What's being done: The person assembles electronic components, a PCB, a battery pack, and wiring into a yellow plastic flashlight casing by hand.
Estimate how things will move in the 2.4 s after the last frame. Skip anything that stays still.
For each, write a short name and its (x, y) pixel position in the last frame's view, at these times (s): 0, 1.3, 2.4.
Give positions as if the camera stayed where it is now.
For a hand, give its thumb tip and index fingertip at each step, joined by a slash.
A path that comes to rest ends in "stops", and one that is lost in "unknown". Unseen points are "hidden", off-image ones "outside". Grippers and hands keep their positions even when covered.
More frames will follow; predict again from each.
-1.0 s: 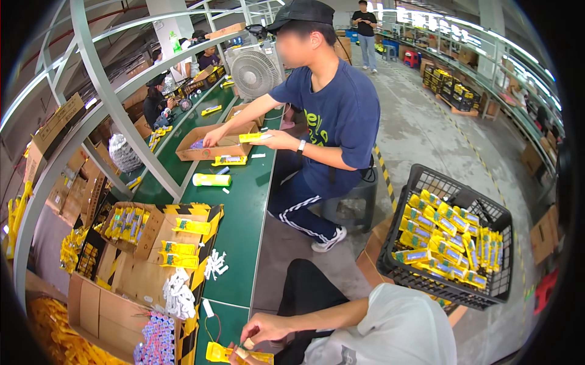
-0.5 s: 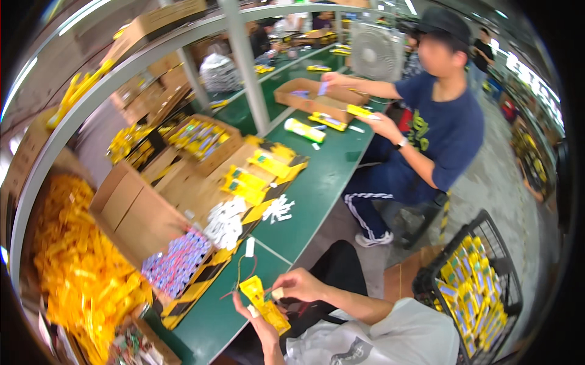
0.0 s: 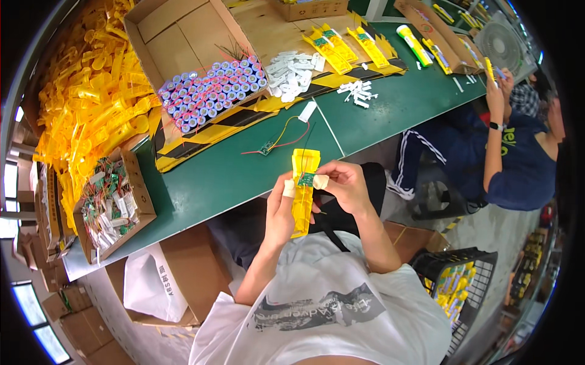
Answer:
yellow plastic flashlight casing: (303, 193) (311, 194) (271, 199)
small green circuit board with wires: (306, 180) (311, 183) (268, 185)
left hand: (289, 182)/(304, 174) (299, 187)/(308, 175) (279, 192)/(275, 181)
right hand: (317, 181)/(316, 176) (318, 185)/(311, 179) (305, 191)/(302, 185)

